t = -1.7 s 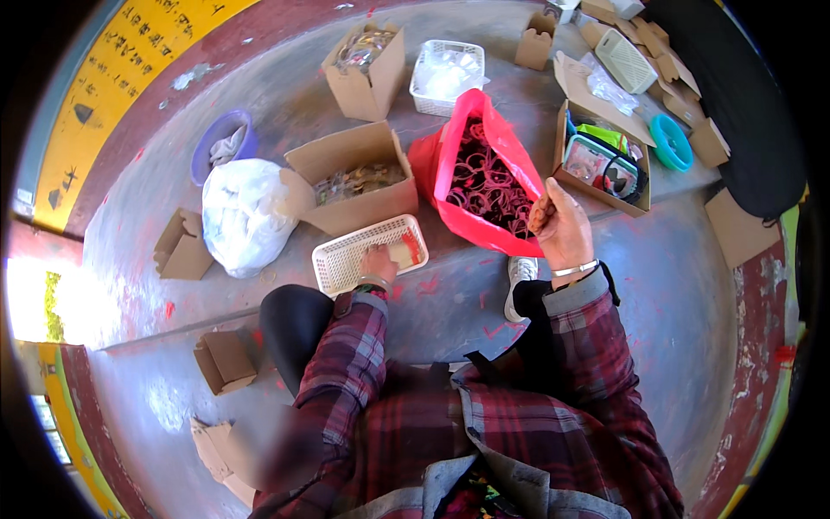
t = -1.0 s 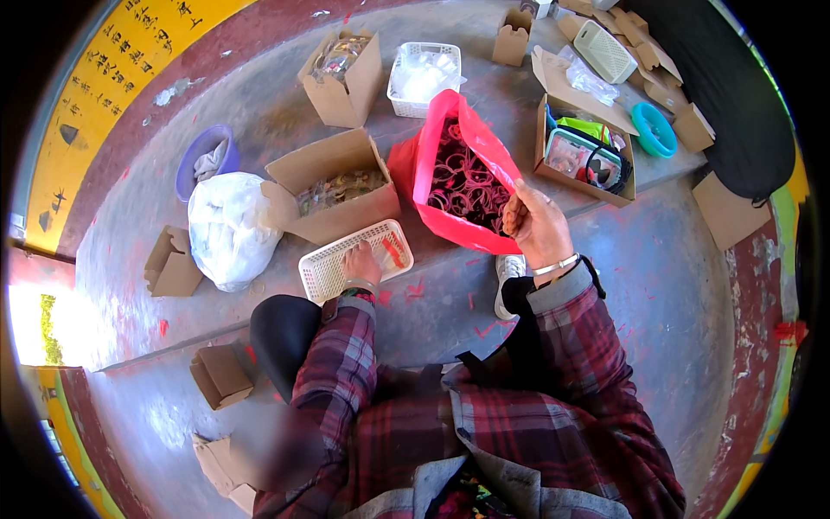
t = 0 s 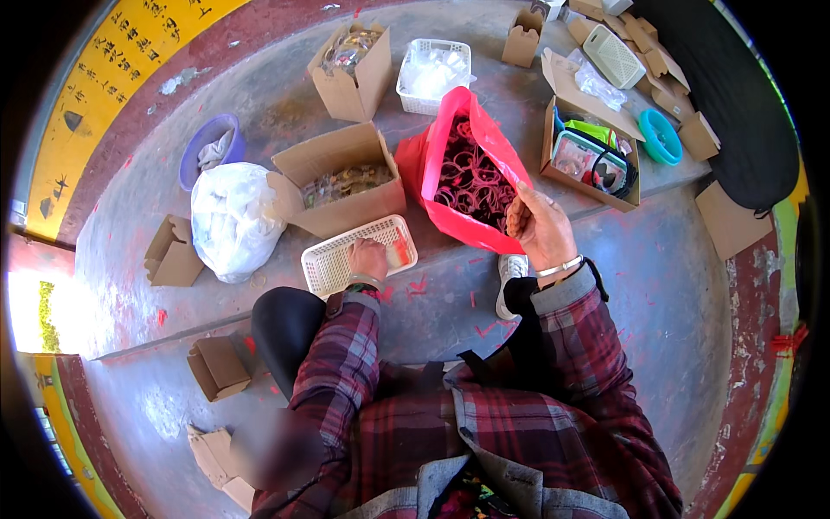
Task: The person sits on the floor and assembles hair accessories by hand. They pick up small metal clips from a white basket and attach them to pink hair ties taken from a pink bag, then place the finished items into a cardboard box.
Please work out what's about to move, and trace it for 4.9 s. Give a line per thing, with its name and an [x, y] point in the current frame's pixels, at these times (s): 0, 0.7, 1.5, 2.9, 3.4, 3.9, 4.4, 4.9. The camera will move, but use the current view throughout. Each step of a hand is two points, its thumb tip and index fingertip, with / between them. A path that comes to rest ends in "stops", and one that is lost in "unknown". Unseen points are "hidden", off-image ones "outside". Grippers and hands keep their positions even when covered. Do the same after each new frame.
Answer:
small clear plastic bag with red strip: [394, 252] [393, 249] [411, 250] [421, 226] [426, 230] [418, 232] [429, 228] [425, 234]
left hand: [383, 250]/[381, 252] [389, 238]/[383, 239] [411, 242]/[413, 242] [425, 242]/[432, 239] [435, 248]/[445, 245] [426, 244]/[437, 250] [429, 245]/[433, 249] [433, 248]/[439, 249]
right hand: [525, 186]/[521, 205] [520, 184]/[518, 206] [429, 249]/[426, 253] [440, 252]/[442, 253] [448, 252]/[456, 250] [445, 249]/[443, 245] [444, 255]/[445, 256] [441, 256]/[446, 254]

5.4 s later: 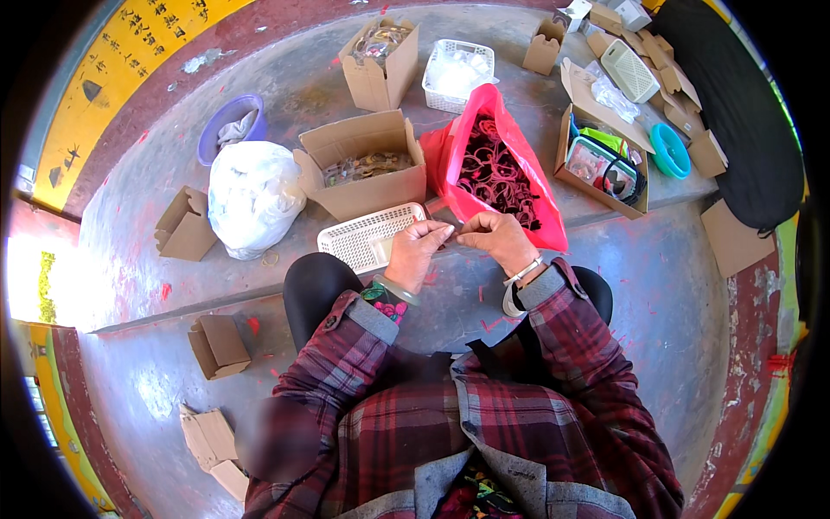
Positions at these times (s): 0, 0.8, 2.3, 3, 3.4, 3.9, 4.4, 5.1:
small clear plastic bag with red strip: [441, 217] [441, 213] [455, 225] [457, 243] [453, 254] [453, 250] [454, 251] [452, 241]
left hand: [448, 230]/[453, 231] [451, 231]/[457, 227] [452, 236]/[455, 237] [458, 252]/[460, 241] [462, 269]/[462, 260] [465, 262]/[467, 248] [468, 266]/[467, 247] [454, 249]/[457, 238]
right hand: [460, 241]/[462, 237] [459, 243]/[463, 246] [470, 229]/[467, 214] [469, 241]/[469, 238] [461, 252]/[462, 252] [463, 255]/[461, 250] [463, 260]/[463, 259] [468, 242]/[464, 239]

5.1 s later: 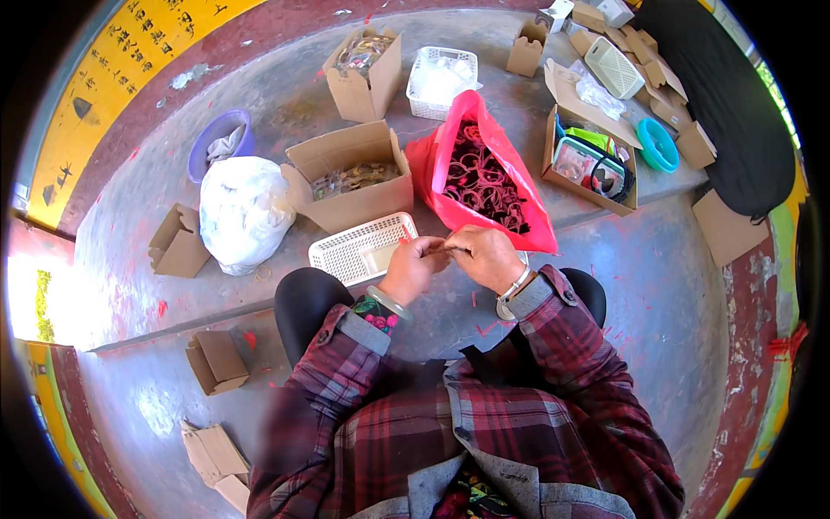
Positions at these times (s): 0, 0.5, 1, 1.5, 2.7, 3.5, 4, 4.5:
small clear plastic bag with red strip: [441, 249] [432, 244] [417, 239] [419, 240] [424, 244] [417, 241] [422, 243] [424, 238]
pink hair tie with pale charm: hidden hidden hidden hidden hidden [469, 224] [450, 236] [449, 213]
left hand: [443, 256]/[446, 245] [436, 241]/[441, 239] [418, 240]/[428, 236] [415, 244]/[427, 240] [422, 249]/[437, 245] [413, 242]/[432, 240] [422, 247]/[441, 244] [417, 238]/[438, 232]
right hand: [456, 249]/[452, 246] [453, 254]/[436, 220] [439, 265]/[421, 232] [513, 183]/[507, 172] [475, 192]/[476, 194] [481, 195]/[476, 223] [452, 221]/[451, 238] [457, 214]/[447, 213]

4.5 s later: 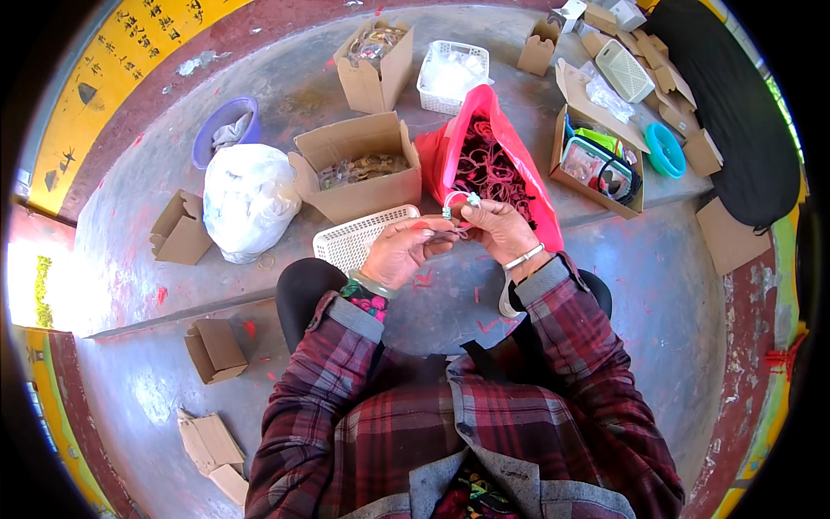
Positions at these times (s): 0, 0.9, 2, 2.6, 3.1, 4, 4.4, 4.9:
small clear plastic bag with red strip: [433, 231] [435, 237] [448, 249] [450, 249] [452, 247] [455, 244] [454, 249] [451, 239]
pink hair tie with pale charm: [459, 208] [462, 231] [455, 241] [453, 240] [455, 240] [456, 244] [454, 249] [451, 238]
left hand: [426, 231]/[447, 225] [436, 237]/[446, 238] [448, 244]/[465, 241] [445, 242]/[461, 239] [447, 242]/[463, 242] [444, 236]/[464, 236] [448, 240]/[468, 240] [436, 227]/[458, 221]
right hand: [467, 208]/[457, 207] [457, 235]/[458, 230] [458, 240]/[455, 229] [462, 239]/[460, 234] [462, 237]/[459, 230] [461, 234]/[459, 225] [461, 242]/[456, 237] [466, 227]/[466, 215]

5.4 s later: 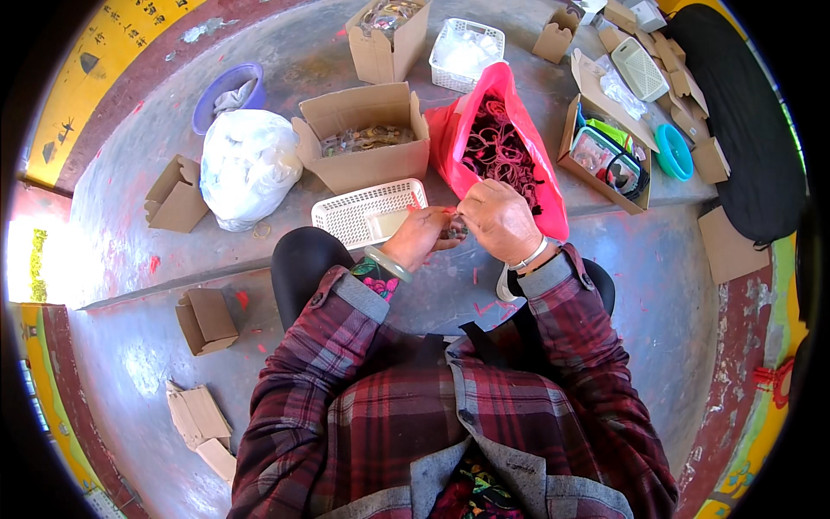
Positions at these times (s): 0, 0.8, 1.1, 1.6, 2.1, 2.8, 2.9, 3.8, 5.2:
small clear plastic bag with red strip: [455, 226] [458, 237] [456, 237] [457, 228] [455, 231] [454, 231] [454, 232] [457, 244] [418, 185]
pink hair tie with pale charm: [456, 227] [459, 238] [458, 238] [457, 232] [456, 234] [454, 235] [454, 235] [457, 248] [426, 185]
left hand: [448, 213]/[463, 215] [456, 221]/[468, 230] [455, 222]/[469, 227] [449, 213]/[465, 217] [451, 213]/[467, 219] [450, 211]/[466, 216] [450, 211]/[465, 216] [458, 216]/[474, 228] [421, 179]/[436, 170]
right hand: [468, 215]/[470, 213] [473, 220]/[471, 216] [475, 222]/[470, 218] [478, 216]/[459, 213] [482, 216]/[460, 212] [481, 218]/[462, 214] [482, 218]/[462, 213] [467, 250]/[460, 254] [449, 207]/[430, 186]

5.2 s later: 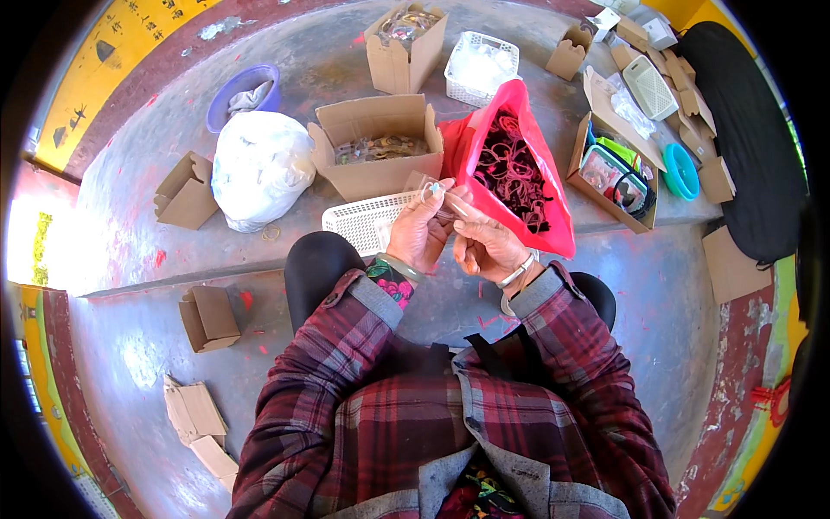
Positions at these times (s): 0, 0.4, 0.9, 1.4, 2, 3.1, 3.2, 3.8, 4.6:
small clear plastic bag with red strip: [432, 197] [412, 189] [437, 195] [478, 200] [469, 221] [467, 228] stops
pink hair tie with pale charm: [440, 199] [423, 191] [449, 195] [478, 204] [469, 228] [465, 233] [465, 233] [465, 234] [466, 242]
left hand: [435, 192]/[450, 184] [408, 180]/[422, 170] [435, 191]/[449, 175] [460, 204]/[462, 197] [452, 204]/[461, 204] [466, 218]/[476, 210] [464, 216]/[476, 211] [464, 216]/[475, 213] [467, 220]/[478, 219]
right hand: [462, 221]/[443, 199] [485, 199]/[481, 192] [469, 205]/[464, 200] [497, 201]/[499, 199] [481, 209]/[482, 209] [482, 221]/[480, 211] [481, 220]/[481, 210] [483, 223]/[485, 213] [481, 228]/[478, 221]

